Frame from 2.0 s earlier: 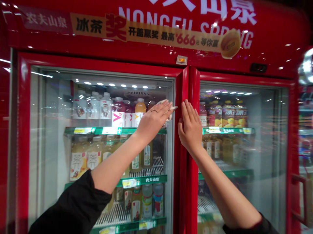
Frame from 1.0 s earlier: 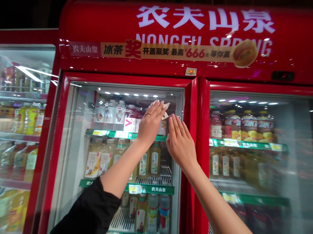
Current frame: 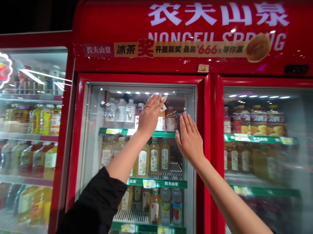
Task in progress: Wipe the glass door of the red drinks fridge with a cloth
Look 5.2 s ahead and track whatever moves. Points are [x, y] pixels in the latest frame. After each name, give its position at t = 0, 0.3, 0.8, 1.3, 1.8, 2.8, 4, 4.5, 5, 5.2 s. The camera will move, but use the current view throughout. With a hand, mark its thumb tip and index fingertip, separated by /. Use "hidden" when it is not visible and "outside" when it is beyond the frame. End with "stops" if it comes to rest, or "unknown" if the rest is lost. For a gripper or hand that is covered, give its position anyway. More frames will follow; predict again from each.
white cloth: [160, 103] [150, 103] [138, 104] [130, 105] [112, 101] [96, 99] [88, 110] [86, 111] [89, 108] [90, 103]
left hand: [154, 110]/[166, 99] [142, 109]/[157, 100] [132, 110]/[146, 103] [123, 111]/[136, 103] [107, 108]/[120, 100] [92, 107]/[101, 96] [85, 114]/[91, 103] [84, 117]/[91, 106] [85, 113]/[94, 103] [86, 108]/[94, 98]
right hand: [178, 131]/[182, 114] [158, 130]/[160, 113] [149, 129]/[150, 113] [137, 126]/[134, 109] [128, 126]/[125, 112] [110, 128]/[100, 113] [94, 128]/[89, 112] [99, 129]/[88, 113] [100, 130]/[84, 114] [103, 129]/[86, 114]

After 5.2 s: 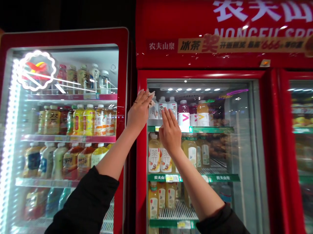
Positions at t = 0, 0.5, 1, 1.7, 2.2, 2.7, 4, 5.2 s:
white cloth: [150, 99] [159, 101] [167, 100] [177, 103] [170, 101] [176, 104] [188, 101] [199, 103]
left hand: [146, 105]/[155, 94] [154, 108]/[163, 97] [164, 108]/[172, 98] [174, 105]/[168, 83] [171, 107]/[167, 83] [166, 115]/[164, 96] [176, 116]/[179, 96] [179, 129]/[186, 116]
right hand: [165, 126]/[165, 109] [171, 126]/[171, 108] [191, 125]/[192, 108] [183, 109]/[176, 95] [175, 105]/[166, 103] [178, 111]/[167, 105] [190, 108]/[176, 100] [196, 111]/[186, 101]

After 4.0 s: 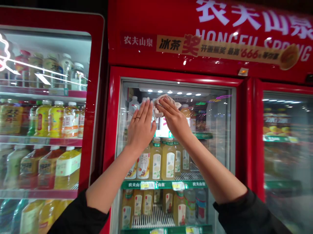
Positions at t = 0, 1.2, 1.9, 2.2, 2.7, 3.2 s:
white cloth: [165, 105] [178, 108] [177, 108] [178, 106] [177, 104] [180, 108]
left hand: [152, 121]/[152, 100] [155, 135]/[163, 121] [163, 134]/[164, 119] [163, 135]/[164, 118] [161, 135]/[161, 119] [162, 135]/[164, 118]
right hand: [167, 113]/[153, 104] [175, 117]/[165, 105] [175, 118]/[166, 107] [173, 116]/[162, 107] [167, 116]/[160, 104] [174, 116]/[163, 107]

